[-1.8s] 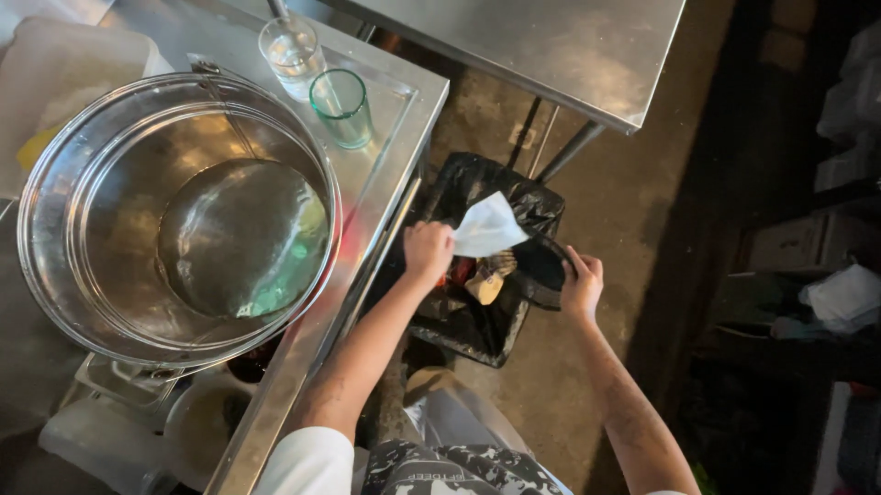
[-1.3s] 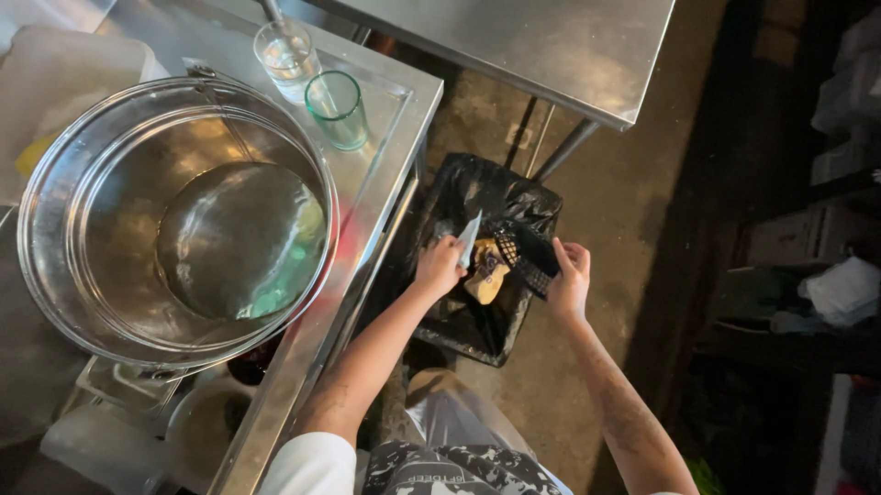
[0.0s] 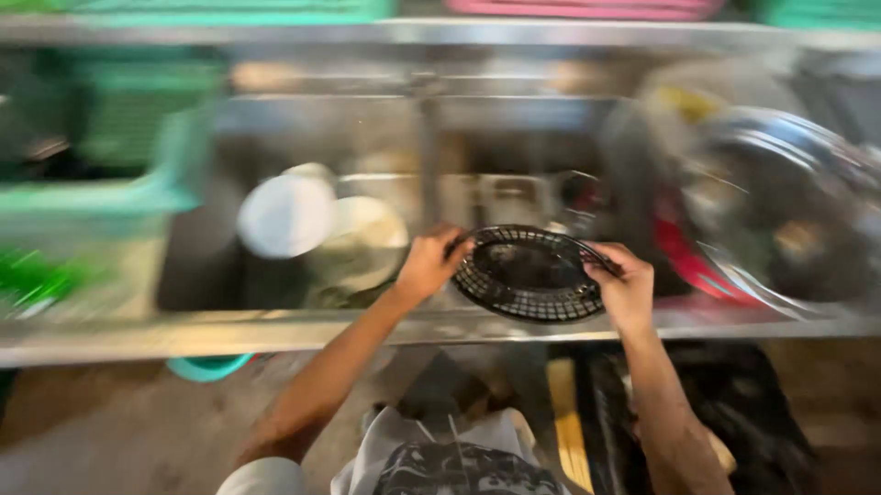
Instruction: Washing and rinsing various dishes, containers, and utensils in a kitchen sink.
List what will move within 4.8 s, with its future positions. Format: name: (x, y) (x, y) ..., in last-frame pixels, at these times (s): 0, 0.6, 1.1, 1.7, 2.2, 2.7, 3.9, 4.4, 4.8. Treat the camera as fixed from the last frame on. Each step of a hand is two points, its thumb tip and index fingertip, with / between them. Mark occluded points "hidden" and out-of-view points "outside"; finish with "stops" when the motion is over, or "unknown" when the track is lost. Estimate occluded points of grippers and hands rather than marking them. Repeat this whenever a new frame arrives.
black oval plastic basket: (530, 274) (411, 229) (449, 197) (377, 169) (362, 169) (338, 158) (363, 168) (375, 226) (423, 211)
left hand: (471, 245)/(462, 236) (354, 222)/(346, 224) (400, 191)/(397, 200) (323, 156)/(325, 151) (327, 153)/(317, 139) (291, 152)/(283, 145) (320, 197)/(313, 184) (318, 214)/(331, 225) (366, 201)/(375, 209)
right hand: (587, 270)/(584, 246) (466, 219)/(465, 204) (502, 194)/(503, 189) (426, 148)/(434, 139) (413, 138)/(425, 122) (395, 130)/(384, 135) (401, 144)/(405, 128) (424, 195)/(415, 208) (482, 206)/(475, 198)

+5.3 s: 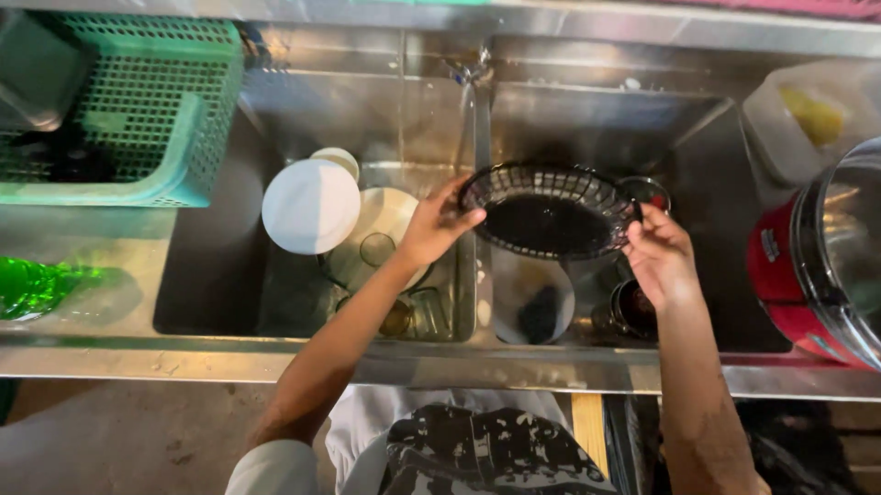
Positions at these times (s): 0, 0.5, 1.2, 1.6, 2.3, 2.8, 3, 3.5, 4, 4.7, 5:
black oval plastic basket: (549, 210) (575, 237) (568, 265) (535, 284) (537, 243) (501, 224) (483, 219) (457, 222) (433, 252) (415, 238) (415, 238)
steel wool scourer: (538, 313) (538, 313) (538, 313) (538, 313) (538, 313) (538, 313) (538, 313) (538, 313) (538, 313) (531, 325) (531, 337)
left hand: (481, 218)/(473, 176) (485, 231)/(496, 207) (472, 277)/(484, 267) (478, 302)/(487, 290) (443, 288)/(451, 278) (463, 249)/(466, 235) (453, 248)/(452, 230) (420, 242)/(414, 213) (428, 244)/(427, 222) (526, 302)/(544, 296) (515, 305)/(534, 294)
right hand: (629, 227)/(624, 206) (611, 257)/(613, 249) (566, 281)/(575, 270) (548, 303)/(556, 286) (548, 267)/(551, 262) (524, 304)/(517, 295) (492, 305)/(485, 293) (479, 277)/(494, 232) (540, 274)/(541, 255) (545, 316)/(537, 311) (542, 305)/(533, 299)

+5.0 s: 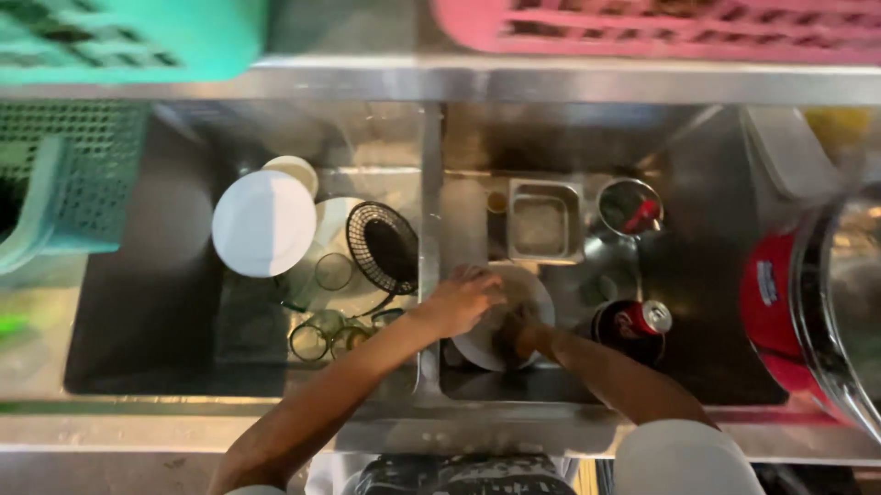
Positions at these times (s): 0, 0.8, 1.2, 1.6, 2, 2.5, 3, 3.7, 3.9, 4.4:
steel wool scourer: (511, 338) (484, 274) (379, 271) (173, 280) (66, 331) (48, 339) stops
tall translucent plastic bottle: (464, 227) (464, 227) (464, 227) (464, 227) (464, 227) (464, 227) (464, 227) (471, 205) (476, 209) (505, 267)
left hand: (482, 313)/(503, 302) (475, 297)/(483, 251) (369, 291)/(371, 262) (139, 316)/(123, 284) (75, 365)/(20, 336) (245, 267)/(242, 241) (484, 286)/(504, 280) (463, 306)/(485, 297) (456, 310)/(480, 299) (493, 322)/(494, 224)
right hand: (522, 304)/(513, 297) (505, 310)/(486, 276) (401, 279)/(392, 257) (174, 294)/(159, 283) (114, 357)/(52, 346) (300, 282)/(273, 229) (535, 305)/(531, 288) (491, 268)/(490, 263) (492, 261)/(494, 262) (541, 278)/(551, 292)

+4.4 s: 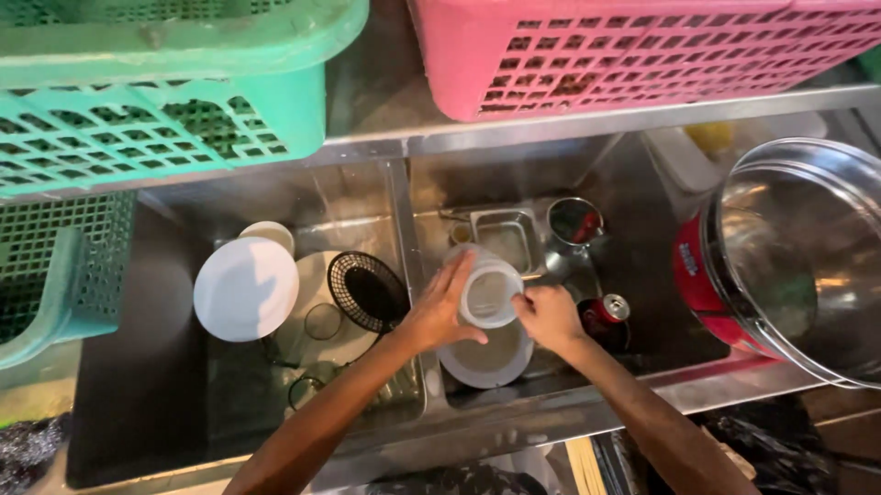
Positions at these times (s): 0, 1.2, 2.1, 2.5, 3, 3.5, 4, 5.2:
tall translucent plastic bottle: (485, 289) (240, 384) (241, 347) stops
white dinner plates (stacked pair): (486, 346) (486, 346) (486, 346) (486, 346) (489, 333) (496, 327) (528, 262) (370, 319)
left hand: (483, 341)/(468, 253) (310, 379)/(286, 319) (446, 302)/(453, 272) (478, 314)/(489, 305) (487, 317)/(494, 293) (481, 318)/(493, 297) (429, 283)/(429, 247) (320, 335)/(309, 311)
right hand: (516, 295)/(527, 306) (329, 368)/(310, 324) (467, 292)/(463, 283) (520, 306)/(519, 301) (511, 323)/(512, 289) (505, 314)/(500, 294) (567, 249)/(568, 221) (384, 286)/(366, 266)

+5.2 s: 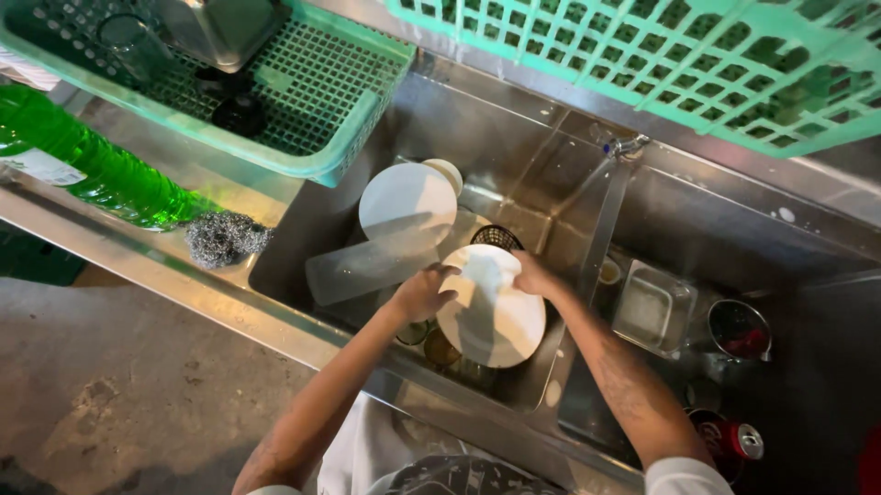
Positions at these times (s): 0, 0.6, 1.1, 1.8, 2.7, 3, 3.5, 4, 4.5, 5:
white dinner plates (stacked pair): (490, 305) (460, 310) (464, 311) (465, 303) stops
bunch of metal cutlery: (606, 361) (606, 361) (606, 361) (606, 361) (578, 330) (583, 372) (555, 321) (438, 316) (474, 317) (474, 317)
red Coca-Cola can: (730, 440) (730, 440) (730, 440) (730, 440) (730, 440) (730, 440) (730, 440) (730, 440) (730, 440) (713, 433)
left hand: (455, 295)/(458, 270) (446, 289)/(446, 263) (448, 286)/(449, 261) (597, 320)/(617, 311) (610, 376)/(616, 374) (606, 351)/(633, 346) (498, 270)/(513, 256) (418, 301)/(425, 284) (560, 280)/(571, 267) (688, 404)/(712, 405)
right hand: (512, 283)/(505, 256) (474, 245)/(473, 234) (474, 278)/(479, 230) (609, 340)/(600, 337) (564, 339)/(563, 340) (576, 346)/(576, 352) (550, 290)/(547, 290) (465, 321)/(464, 317) (552, 295)/(547, 285) (739, 453)/(744, 435)

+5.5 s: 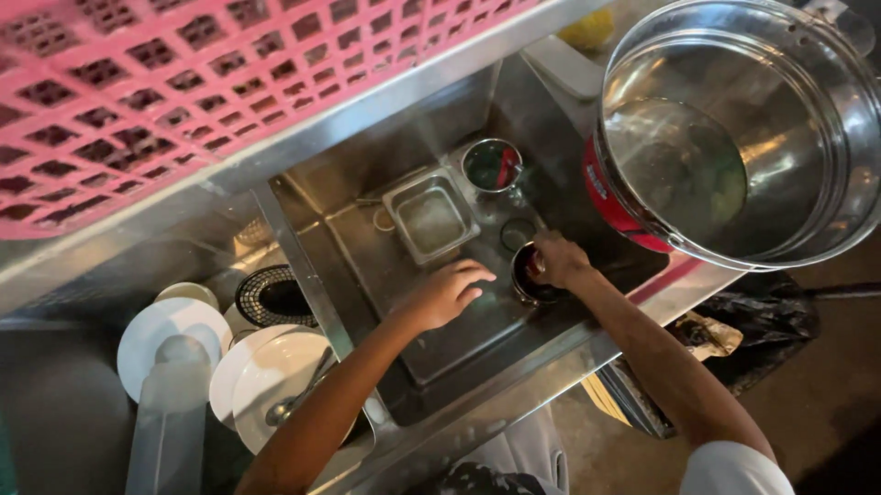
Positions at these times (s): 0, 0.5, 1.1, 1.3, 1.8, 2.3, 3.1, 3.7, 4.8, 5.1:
red Coca-Cola can: (540, 261) (512, 276) (754, 360) (784, 414) hidden hidden hidden hidden hidden hidden
green-tinted drinking glass: (516, 234) (516, 234) (516, 234) (516, 234) (516, 234) (516, 234) (520, 235) (493, 265) (277, 425) (275, 421)
left hand: (479, 293)/(493, 277) (492, 313)/(487, 256) (669, 364)/(718, 326) (705, 401)/(753, 376) (677, 326)/(704, 311) (503, 281)/(512, 266) (497, 277)/(507, 261) (492, 319)/(484, 210) (291, 391)/(290, 380) (292, 403)/(284, 376)
right hand: (532, 277)/(536, 245) (520, 305)/(508, 250) (785, 396)/(846, 345) (798, 424)/(856, 396) (786, 363)/(818, 353) (536, 261)/(523, 244) (528, 280)/(529, 272) (500, 310)/(503, 296) (278, 376)/(286, 381) (282, 378)/(285, 379)

